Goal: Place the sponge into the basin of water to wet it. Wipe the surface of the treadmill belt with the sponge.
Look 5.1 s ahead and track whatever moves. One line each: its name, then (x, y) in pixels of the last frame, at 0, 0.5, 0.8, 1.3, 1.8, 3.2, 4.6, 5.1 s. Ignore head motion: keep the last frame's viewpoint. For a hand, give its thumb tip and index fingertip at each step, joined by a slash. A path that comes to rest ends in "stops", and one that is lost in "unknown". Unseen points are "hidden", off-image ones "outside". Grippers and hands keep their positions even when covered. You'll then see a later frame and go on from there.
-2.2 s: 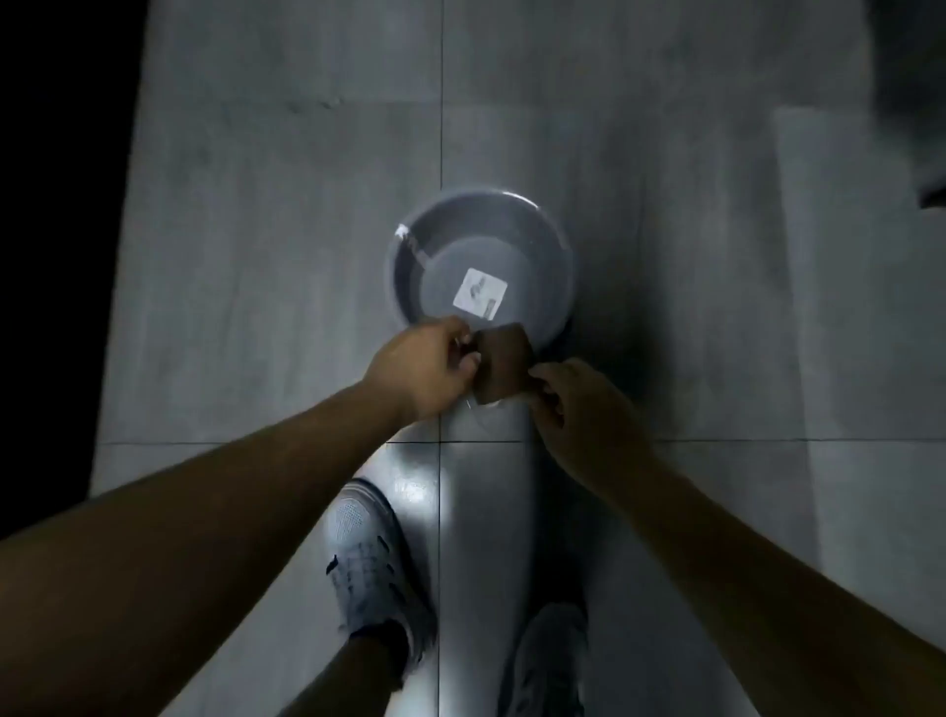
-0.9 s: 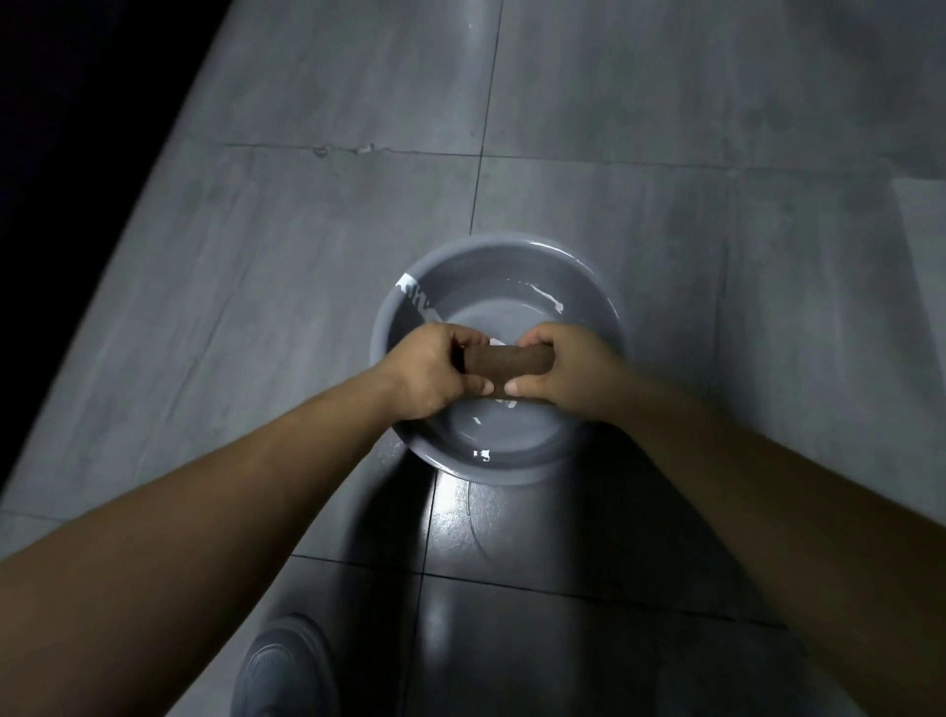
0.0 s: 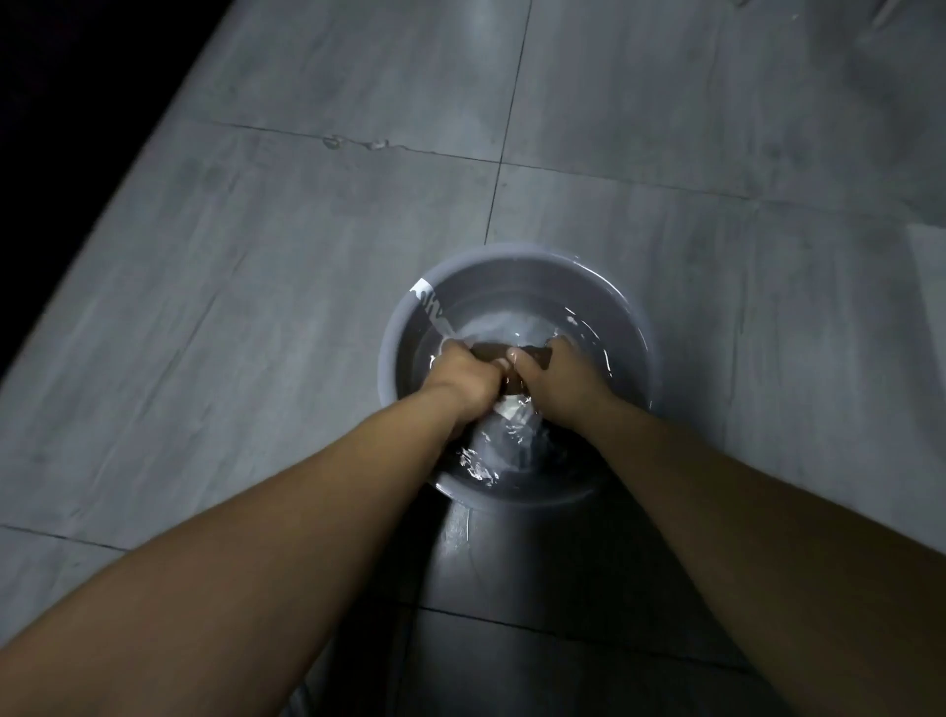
left hand: (506, 356)/(482, 355) (500, 298)/(501, 338) (499, 328)/(501, 364) (510, 305)/(507, 348) (504, 333)/(522, 370) (509, 315)/(507, 339) unknown
right hand: (503, 348)/(537, 358) (526, 302)/(503, 338) (522, 340)/(506, 369) (530, 296)/(506, 325) (518, 343)/(527, 367) (532, 320)/(539, 336) unknown

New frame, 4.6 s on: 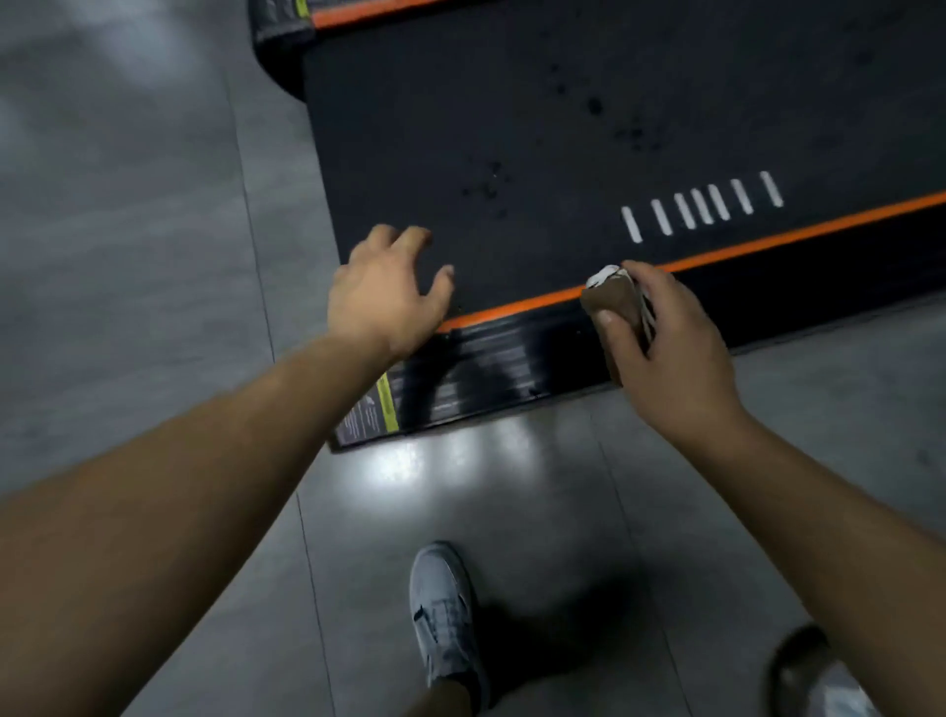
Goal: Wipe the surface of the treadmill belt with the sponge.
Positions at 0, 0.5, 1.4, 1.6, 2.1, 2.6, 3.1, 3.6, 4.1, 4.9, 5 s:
brown sponge with white loop: (616, 310) (475, 173) (318, 50) (326, 94) (324, 45) (317, 81) (327, 136) (325, 93) (329, 143) (291, 79) (304, 125)
left hand: (449, 265)/(422, 241) (370, 182)/(349, 174) (343, 138)/(314, 124) (342, 135)/(318, 127) (338, 135)/(317, 125) (342, 144)/(324, 123) (339, 176)/(335, 157) (339, 195)/(342, 170) (339, 208)/(332, 190) (339, 176)/(337, 168) (339, 178)/(336, 169)
right hand: (606, 313)/(627, 264) (476, 178)/(473, 143) (316, 57)/(316, 45) (324, 110)/(322, 96) (314, 44)/(336, 49) (314, 91)/(326, 88) (322, 144)/(330, 139) (313, 99)/(322, 91) (321, 150)/(334, 150) (288, 92)/(304, 84) (298, 127)/(308, 115)

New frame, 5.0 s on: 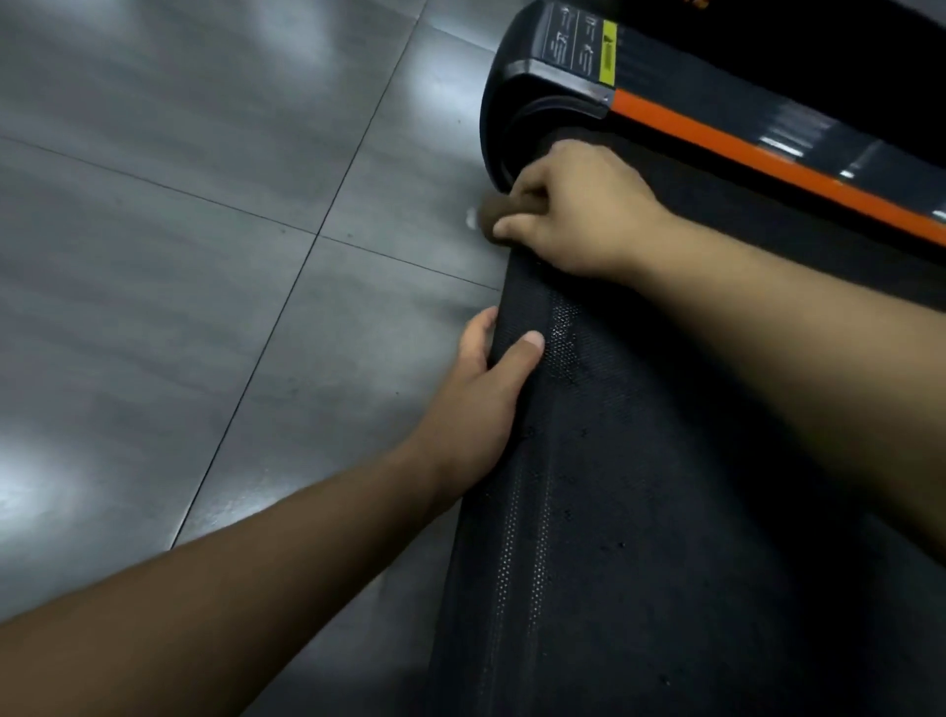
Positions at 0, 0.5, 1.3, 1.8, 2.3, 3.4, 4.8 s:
brown sponge with white loop: (510, 216) (534, 282) (564, 368) (622, 312) (577, 451) (515, 420) outside
left hand: (534, 341)/(526, 314) (512, 407)/(517, 373) (501, 436)/(498, 398) (499, 452)/(495, 408) (495, 501)/(497, 446) (441, 501)/(499, 479) (514, 479)/(482, 418)
right hand: (502, 215)/(526, 206) (516, 293)/(533, 287) (551, 387)/(549, 362) (605, 308)/(602, 313) (553, 475)/(563, 457) (490, 429)/(509, 405) outside

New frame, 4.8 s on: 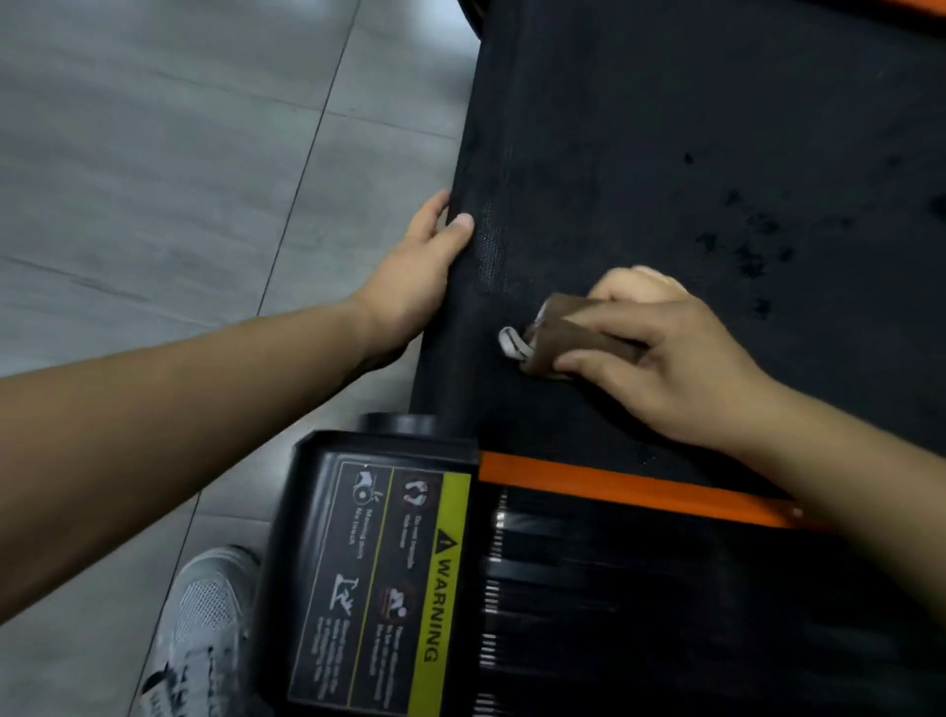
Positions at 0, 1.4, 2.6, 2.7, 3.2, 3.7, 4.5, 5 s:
brown sponge with white loop: (573, 334) outside (598, 38) (626, 35) (671, 48) (602, 143) (601, 282) (690, 287)
left hand: (473, 217)/(454, 197) (576, 78)/(545, 10) (547, 71)/(542, 14) (546, 74)/(540, 20) (546, 85)/(536, 33) (522, 128)/(522, 73) (507, 163)/(510, 111) (513, 165)/(520, 117)
right hand: (553, 362)/(546, 353) outside (584, 40)/(593, 50) (616, 35)/(628, 50) (660, 37)/(673, 49) (582, 152)/(593, 156) (579, 304)/(598, 320) (671, 290)/(711, 317)

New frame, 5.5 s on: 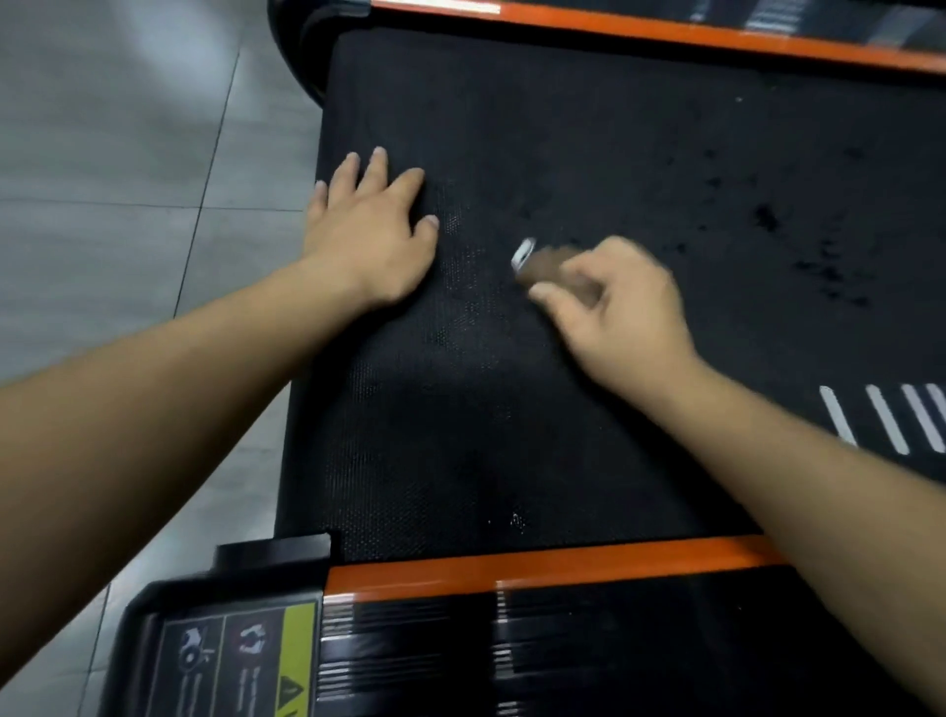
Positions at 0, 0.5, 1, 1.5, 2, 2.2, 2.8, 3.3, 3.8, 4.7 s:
brown sponge with white loop: (559, 273) (528, 291) (546, 172) (549, 102) (481, 122) (541, 47) (544, 47) (573, 52) (552, 144) (638, 146)
left hand: (429, 212)/(414, 168) (440, 195)/(427, 151) (429, 177)/(420, 147) (448, 171)/(428, 126) (473, 180)/(442, 128) (483, 182)/(450, 122) (485, 181)/(452, 123) (493, 181)/(467, 126) stops
right hand: (533, 287)/(551, 287) (505, 316)/(523, 317) (526, 177)/(550, 187) (532, 107)/(549, 117) (467, 141)/(473, 140) (532, 45)/(551, 66) (531, 55)/(549, 67) (558, 61)/(576, 80) (536, 159)/(545, 168) (618, 141)/(638, 163)

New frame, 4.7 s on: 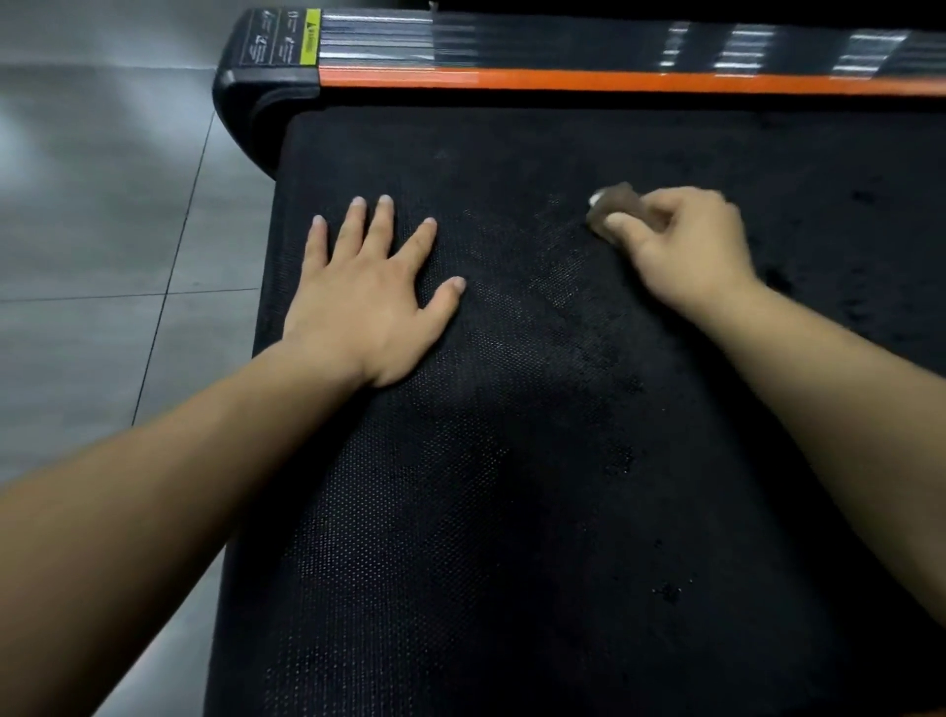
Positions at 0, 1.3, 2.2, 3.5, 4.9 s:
brown sponge with white loop: (622, 213) (609, 580) (727, 363) (646, 232) (575, 126)
left hand: (455, 276)/(425, 212) (504, 379)/(482, 312) (580, 311)/(558, 268) (622, 277)/(566, 224) (627, 277)/(572, 221)
right hand: (598, 210)/(624, 229) (601, 624)/(596, 591) (712, 372)/(706, 364) (634, 248)/(643, 256) (570, 129)/(582, 140)

